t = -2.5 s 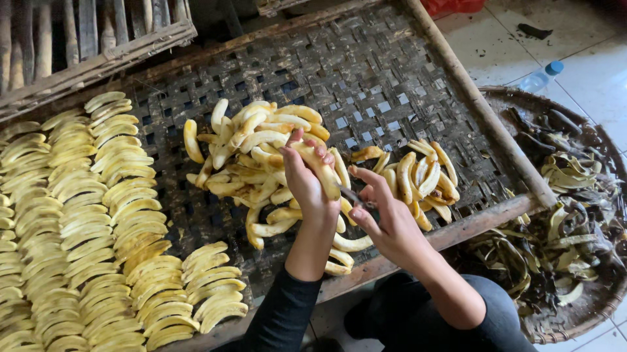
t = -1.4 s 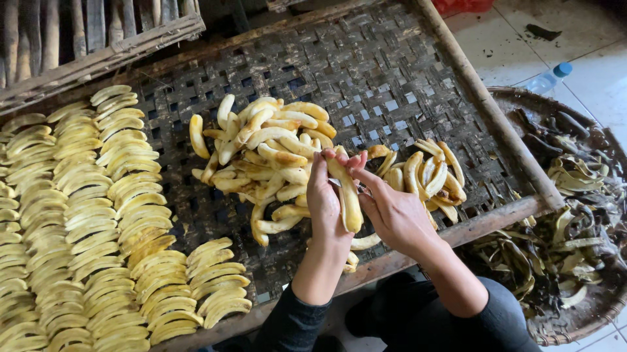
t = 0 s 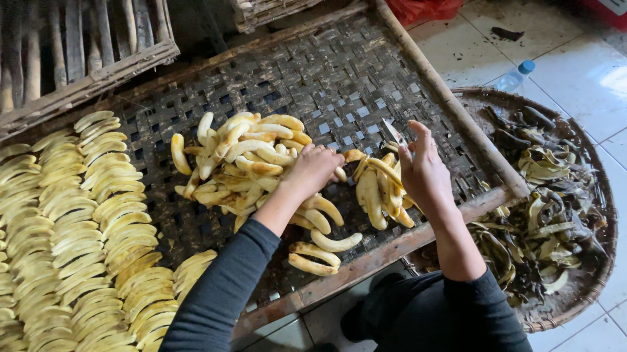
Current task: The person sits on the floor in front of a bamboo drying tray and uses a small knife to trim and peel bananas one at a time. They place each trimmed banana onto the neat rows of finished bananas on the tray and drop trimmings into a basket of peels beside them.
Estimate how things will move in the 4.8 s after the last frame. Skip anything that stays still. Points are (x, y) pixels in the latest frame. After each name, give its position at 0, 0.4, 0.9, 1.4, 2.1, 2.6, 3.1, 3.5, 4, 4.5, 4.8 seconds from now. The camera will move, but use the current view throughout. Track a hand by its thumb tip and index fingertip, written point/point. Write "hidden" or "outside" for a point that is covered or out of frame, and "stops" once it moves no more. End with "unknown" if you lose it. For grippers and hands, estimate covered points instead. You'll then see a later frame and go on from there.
small knife with teal handle: (400, 140) (349, 176) (330, 193) (336, 184) (395, 153) (434, 132) (344, 169) (320, 204) (322, 203) (327, 196) (332, 186)
peeled banana: (333, 168) (313, 148) (305, 161) (328, 183) (408, 156) hidden hidden hidden hidden hidden hidden
peeled banana: hidden hidden hidden hidden (322, 165) (323, 165) (297, 160) (292, 171) (310, 184) (319, 195) (328, 201)
left hand: (335, 175)/(338, 167) (281, 125)/(295, 121) (271, 135)/(287, 139) (303, 152)/(313, 156) (404, 144)/(381, 128) (326, 169)/(327, 166) (258, 142)/(273, 133) (247, 154)/(266, 147) (279, 158)/(291, 158) (299, 165)/(309, 171) (314, 174)/(321, 174)
right hand: (401, 148)/(414, 125) (355, 185)/(347, 164) (340, 201)/(331, 174) (343, 194)/(337, 168) (424, 154)/(439, 130) (428, 152)/(440, 122) (355, 185)/(352, 162) (330, 215)/(318, 184) (330, 214)/(322, 181) (332, 204)/(323, 176) (338, 196)/(330, 171)

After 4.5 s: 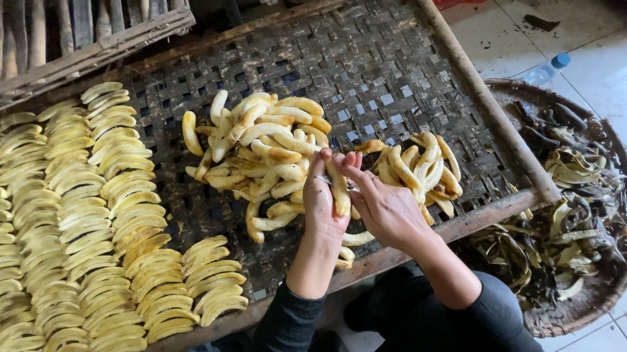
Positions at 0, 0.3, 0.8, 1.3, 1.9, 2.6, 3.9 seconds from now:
small knife with teal handle: (347, 188) (352, 177) (405, 158) (453, 133) (418, 140) (356, 209) (355, 186)
peeled banana: (338, 186) (346, 192) (376, 174) (399, 166) hidden hidden hidden
peeled banana: (356, 205) (356, 205) (356, 205) (356, 205) (359, 229) (332, 214) (335, 221)
left hand: (318, 152)/(328, 159) (331, 162)/(340, 163) (366, 152)/(379, 141) (399, 155)/(397, 140) (344, 219)/(350, 207) (271, 149)/(283, 137) (328, 167)/(340, 164)
right hand: (351, 196)/(344, 165) (358, 188)/(352, 160) (396, 162)/(409, 135) (451, 139)/(477, 118) (417, 146)/(438, 121) (366, 216)/(359, 188) (362, 198)/(353, 172)

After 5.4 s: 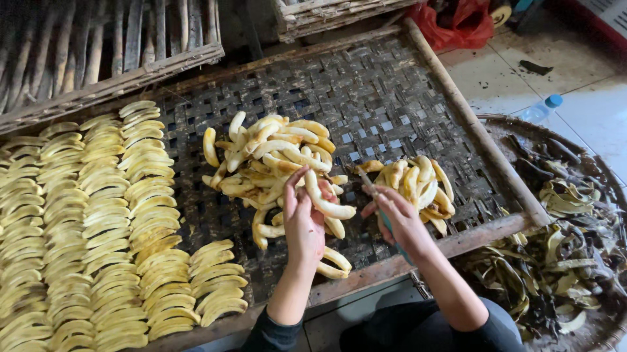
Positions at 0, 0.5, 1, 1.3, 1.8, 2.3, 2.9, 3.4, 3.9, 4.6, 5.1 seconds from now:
small knife with teal handle: (375, 197) (343, 226) (338, 231) (339, 228) (346, 218) (365, 209) (400, 177) (378, 184) (345, 222) (353, 210) (366, 207)
peeled banana: (324, 201) (315, 201) (315, 202) (324, 208) (340, 222) (358, 224) (387, 209) hidden hidden hidden hidden
peeled banana: (309, 160) (309, 160) (309, 160) (309, 160) (309, 160) (309, 160) (311, 161) (313, 162) (317, 189) (343, 213) (360, 226)
left hand: (304, 188)/(307, 170) (284, 179)/(291, 178) (279, 185)/(292, 182) (296, 183)/(307, 183) (322, 188)/(332, 190) (341, 198)/(349, 196) (343, 180)/(342, 156) (298, 151)/(300, 134) (275, 170)/(292, 167) (318, 180)/(329, 186) (343, 194)/(350, 197)
right hand: (383, 198)/(369, 190) (351, 236)/(339, 212) (347, 240)/(340, 211) (348, 236)/(342, 208) (354, 229)/(351, 200) (367, 215)/(362, 191) (399, 186)/(410, 162) (382, 193)/(385, 173) (354, 232)/(343, 201) (359, 220)/(352, 194) (367, 213)/(363, 193)

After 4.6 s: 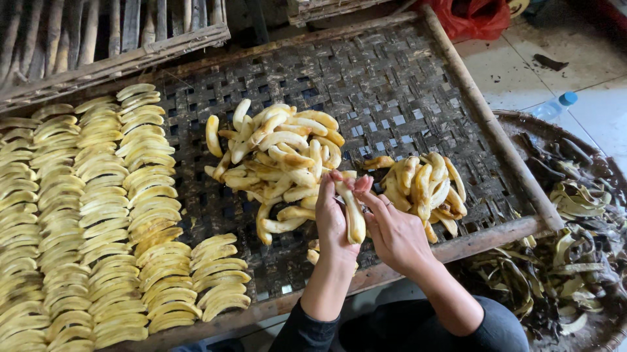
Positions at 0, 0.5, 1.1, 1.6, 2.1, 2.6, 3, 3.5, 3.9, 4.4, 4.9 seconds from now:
small knife with teal handle: (362, 207) (376, 205) (420, 172) (390, 185) (344, 226) (345, 225) (347, 222) (361, 210) (389, 193) (424, 163) (378, 188)
peeled banana: (352, 210) (366, 222) (394, 214) hidden hidden hidden hidden hidden hidden hidden hidden
peeled banana: (312, 202) (312, 202) (312, 202) (324, 208) (309, 189) (321, 197) (335, 210) (351, 221) (378, 216) (393, 212) (393, 212)
peeled banana: hidden hidden hidden hidden hidden hidden hidden hidden (328, 206) (328, 205) (315, 203)
left hand: (327, 174)/(338, 182) (349, 189)/(358, 193) (367, 233)/(376, 210) (324, 212)/(334, 196) (263, 170)/(277, 150) (282, 174)/(294, 163) (308, 179)/(320, 175) (334, 187)/(346, 186) (363, 181)/(381, 173) (336, 207)/(327, 189) (305, 200)/(307, 184)
right hand: (368, 218)/(362, 191) (377, 211)/(374, 190) (422, 180)/(436, 160) (394, 196)/(401, 174) (356, 236)/(350, 206) (356, 233)/(348, 204) (355, 231)/(351, 204) (365, 217)/(361, 191) (390, 198)/(388, 174) (423, 172)/(435, 152) (386, 200)/(390, 177)

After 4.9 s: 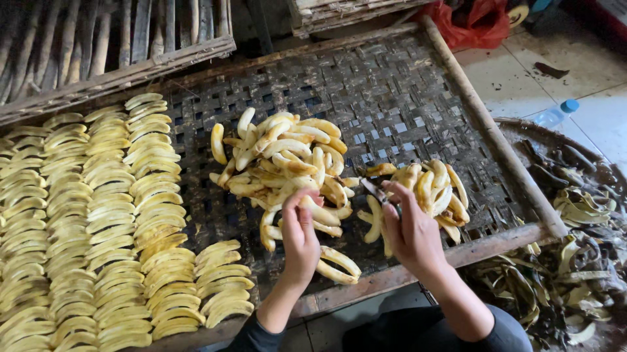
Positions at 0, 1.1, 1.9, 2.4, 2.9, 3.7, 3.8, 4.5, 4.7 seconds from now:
small knife with teal handle: (380, 195) (347, 237) (362, 218) (410, 190) (435, 168) (396, 189) (388, 194) (335, 248) (339, 248)
peeled banana: (318, 210) (327, 212) (354, 229) (394, 202) (401, 224) hidden hidden hidden hidden
peeled banana: (340, 259) (340, 259) (340, 259) (340, 259) (337, 265) (335, 264) (336, 263) (299, 215) (308, 213)
left hand: (308, 206)/(310, 191) (297, 187)/(309, 185) (337, 201)/(344, 202) (370, 191)/(378, 177) (339, 270)/(341, 248) (347, 271)/(346, 244) (344, 278)/(347, 250) (273, 193)/(291, 184) (282, 190)/(296, 177)
right hand: (388, 207)/(392, 184) (357, 244)/(349, 217) (368, 229)/(362, 205) (407, 197)/(411, 174) (431, 182)/(448, 161) (398, 196)/(410, 175) (392, 202)/(403, 180) (351, 257)/(341, 230) (352, 257)/(339, 228)

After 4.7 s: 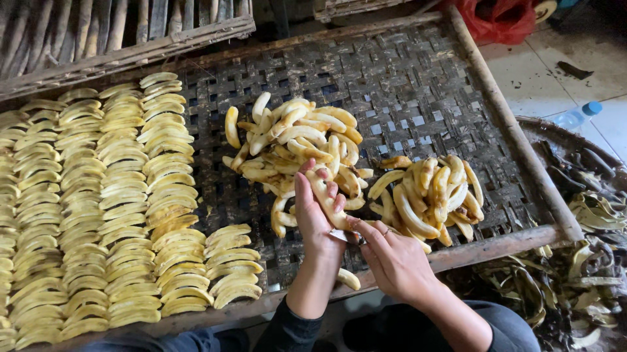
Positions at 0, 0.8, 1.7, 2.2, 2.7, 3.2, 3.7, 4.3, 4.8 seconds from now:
small knife with teal handle: (351, 238) (358, 227) (413, 175) (435, 170) (354, 231) (349, 235) (364, 223) (383, 207) (448, 165)
peeled banana: (326, 200) (348, 217) (401, 200) (410, 216) hidden hidden hidden hidden hidden
peeled banana: (346, 278) (346, 278) (346, 278) (350, 282) (316, 212) (328, 202) (350, 220) (372, 223) (397, 204)
left hand: (296, 177)/(311, 165) (330, 186)/(338, 183) (395, 177)/(402, 164) (351, 303)/(357, 275) (288, 188)/(305, 171) (297, 179)/(311, 180) (330, 186)/(339, 195) (357, 194)/(373, 189) (391, 192)/(401, 171)
right hand: (363, 248)/(352, 218) (365, 239)/(361, 211) (418, 186)/(422, 167) (436, 181)/(451, 158) (369, 241)/(361, 215) (363, 247)/(354, 216) (370, 234)/(365, 208) (384, 218)/(381, 194) (447, 181)/(457, 161)

